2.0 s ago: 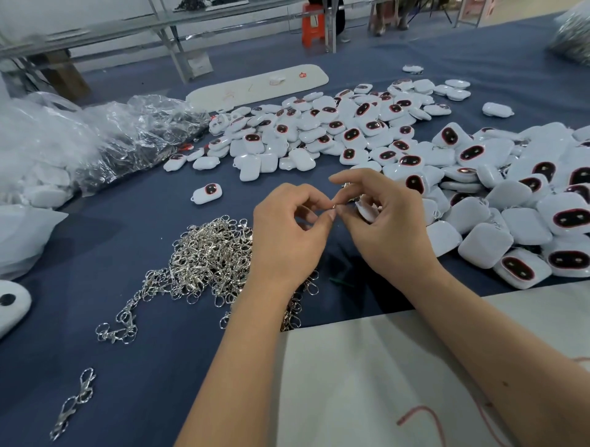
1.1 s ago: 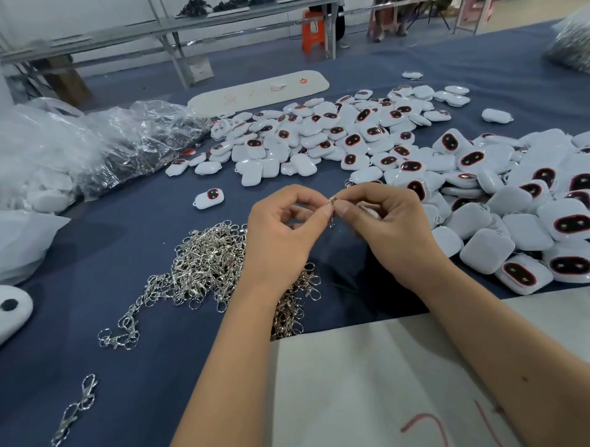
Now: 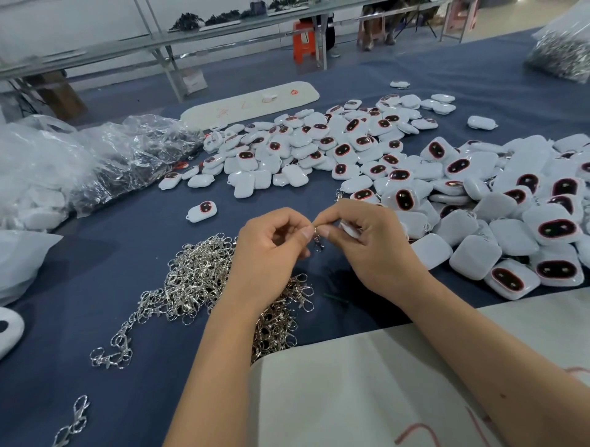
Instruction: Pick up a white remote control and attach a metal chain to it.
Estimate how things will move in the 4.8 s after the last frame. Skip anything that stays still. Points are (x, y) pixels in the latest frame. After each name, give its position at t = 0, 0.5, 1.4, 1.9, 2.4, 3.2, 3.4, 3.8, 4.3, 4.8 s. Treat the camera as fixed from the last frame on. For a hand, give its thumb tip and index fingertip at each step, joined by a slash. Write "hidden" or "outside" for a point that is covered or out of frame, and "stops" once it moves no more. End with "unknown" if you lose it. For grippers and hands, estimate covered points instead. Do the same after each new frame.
white remote control: (350, 229) (347, 231) (355, 227) (366, 217) (351, 210) (355, 220) (357, 220) (355, 223) stops
metal chain clasp: (317, 239) (315, 240) (320, 231) (329, 224) (314, 231) (340, 249) (340, 249) (338, 252) hidden hidden
left hand: (307, 231)/(312, 238) (306, 230)/(313, 235) (311, 227)/(316, 231) (318, 213)/(324, 216) (306, 221)/(312, 225) (326, 243)/(333, 245) (325, 242)/(332, 242) (326, 240)/(330, 245) stops
right hand: (321, 231)/(315, 232) (324, 225)/(321, 231) (328, 225)/(321, 224) (332, 212)/(327, 212) (334, 212)/(327, 200) (341, 197)/(346, 211) (343, 201)/(345, 214) (344, 205)/(348, 217) stops

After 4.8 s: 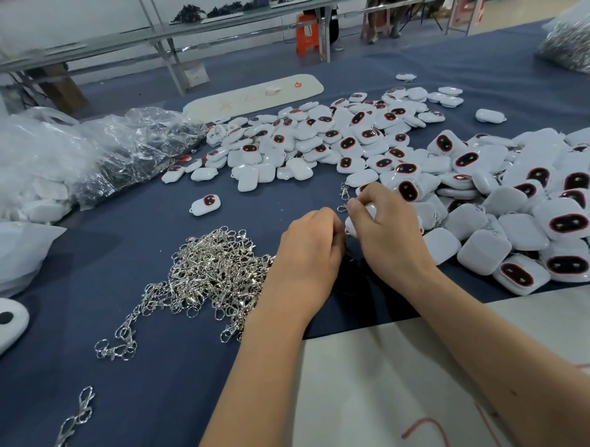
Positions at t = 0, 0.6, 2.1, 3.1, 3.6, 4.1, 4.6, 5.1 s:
white remote control: (360, 218) (361, 213) (348, 199) (351, 196) (347, 198) (345, 203) (342, 198) (348, 196)
metal chain clasp: hidden (353, 226) (326, 216) (327, 213) (325, 216) (323, 216) (321, 214) (324, 209)
left hand: (335, 230)/(338, 236) (342, 224)/(345, 222) (319, 212)/(317, 204) (319, 220)/(328, 214) (316, 209)/(318, 207) (312, 217)/(322, 217) (313, 211)/(321, 209) (314, 212)/(320, 209)
right hand: (353, 198)/(355, 213) (357, 189)/(359, 208) (339, 202)/(335, 190) (349, 191)/(334, 185) (344, 196)/(334, 187) (336, 203)/(333, 194) (336, 206)/(331, 184) (342, 196)/(340, 184)

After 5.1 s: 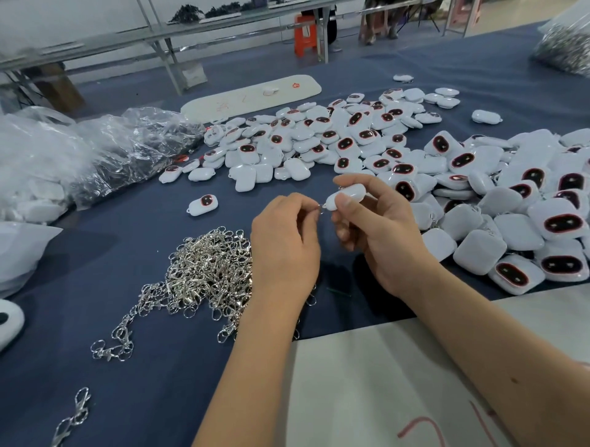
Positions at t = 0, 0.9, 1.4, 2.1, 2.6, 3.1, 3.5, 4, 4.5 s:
white remote control: (345, 196) (425, 167) stops
white remote control: (202, 205) (198, 208) (281, 217) (345, 217) (348, 221) (345, 222) (355, 215) (351, 219) (347, 222)
metal chain clasp: hidden hidden (245, 235) (309, 223) (293, 214) (303, 211) (312, 215) (315, 216) (316, 220)
left hand: (311, 212)/(317, 209) (215, 249)/(218, 234) (263, 228)/(258, 236) (297, 210)/(297, 204) (278, 209)/(281, 204) (294, 209)/(295, 205) (301, 214)/(300, 210) (311, 223)/(314, 223) (311, 220)/(315, 222)
right hand: (339, 197)/(337, 185) (230, 215)/(189, 201) (274, 216)/(274, 197) (322, 206)/(307, 204) (316, 223)/(311, 222) (309, 221)/(307, 217) (325, 212)/(321, 212) stops

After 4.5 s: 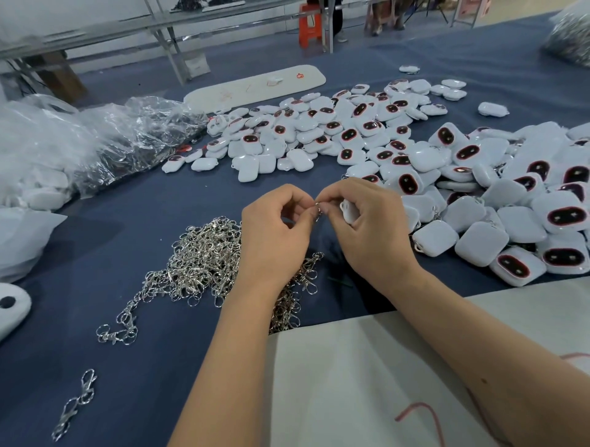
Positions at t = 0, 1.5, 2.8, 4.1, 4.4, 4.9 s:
white remote control: (349, 211) (354, 207) (355, 209) (339, 196) (342, 199) (350, 206)
metal chain clasp: (318, 210) (318, 213) (323, 207) (325, 212) (328, 213) (332, 220)
left hand: (314, 210)/(317, 212) (308, 209)/(318, 212) (313, 206)/(319, 208) (316, 209)/(321, 214) (318, 216)/(323, 220) (322, 221)/(327, 224)
right hand: (328, 204)/(322, 204) (322, 210)/(319, 213) (333, 202)/(324, 202) (336, 190)/(340, 178) (347, 182)/(332, 185) (347, 189)/(334, 200)

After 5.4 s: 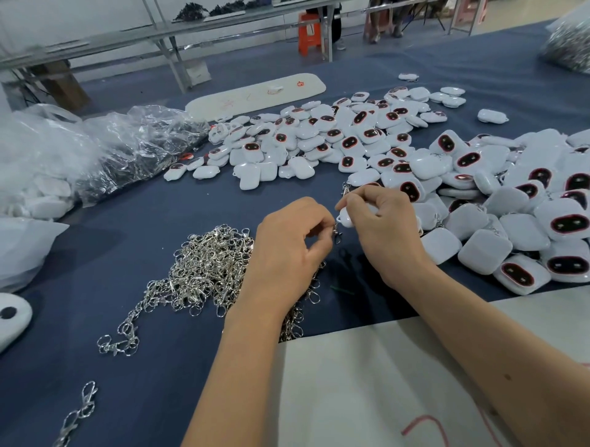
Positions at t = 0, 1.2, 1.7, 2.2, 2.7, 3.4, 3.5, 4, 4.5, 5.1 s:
white remote control: (354, 215) (356, 211) (347, 203) (338, 199) (338, 198) (339, 193) (340, 193) (337, 198) (456, 195) (456, 195)
metal chain clasp: (336, 232) (342, 219) (324, 225) (315, 215) (313, 208) (320, 205) (321, 204) (312, 217) hidden hidden
white remote control: (352, 164) (352, 164) (352, 164) (352, 164) (352, 164) (352, 164) (352, 164) (352, 164) (352, 164) (350, 192)
left hand: (326, 230)/(332, 234) (337, 225)/(338, 208) (316, 217)/(320, 221) (309, 212)/(311, 211) (304, 209)/(310, 206) (315, 209)/(321, 203) (316, 209)/(321, 203) (312, 217)/(316, 219) (330, 230)/(318, 242) (319, 264)/(313, 260)
right hand: (351, 198)/(337, 210) (356, 194)/(339, 207) (340, 195)/(333, 196) (328, 197)/(326, 187) (330, 205)/(325, 190) (338, 200)/(322, 183) (338, 200)/(323, 184) (328, 207)/(324, 189) (387, 184)/(439, 130) (343, 189)/(333, 175)

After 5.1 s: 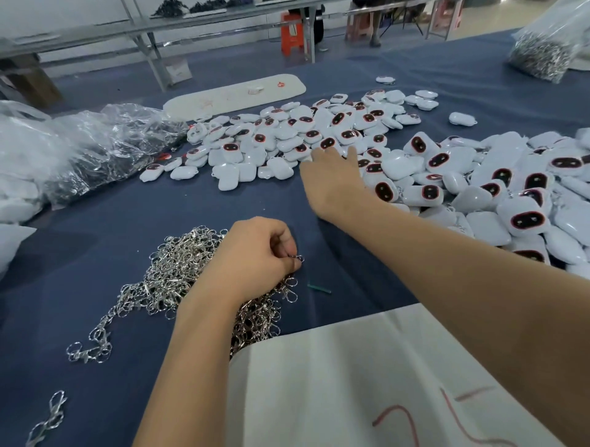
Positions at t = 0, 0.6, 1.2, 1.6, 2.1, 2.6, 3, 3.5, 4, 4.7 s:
white remote control: (326, 192) (324, 219) (333, 218) (330, 219) (329, 219) (329, 223) (335, 218) (330, 224) (336, 218) (339, 213)
metal chain clasp: (298, 259) (289, 217) (298, 224) (296, 226) (296, 222) (297, 232) (298, 223) (299, 230) (298, 221) (303, 216)
left hand: (297, 264)/(291, 260) (278, 213)/(282, 216) (288, 218)/(295, 220) (286, 220)/(293, 222) (286, 223)/(294, 223) (285, 225)/(290, 231) (291, 219)/(297, 224) (291, 225)/(296, 230) (288, 214)/(295, 216) (290, 206)/(299, 209)
right hand: (321, 189)/(312, 175) (297, 215)/(289, 204) (303, 216)/(298, 220) (300, 218)/(296, 222) (300, 218)/(296, 222) (300, 223)/(296, 227) (304, 213)/(296, 221) (306, 217)/(301, 221) (304, 217)/(299, 219) (308, 210)/(303, 215)

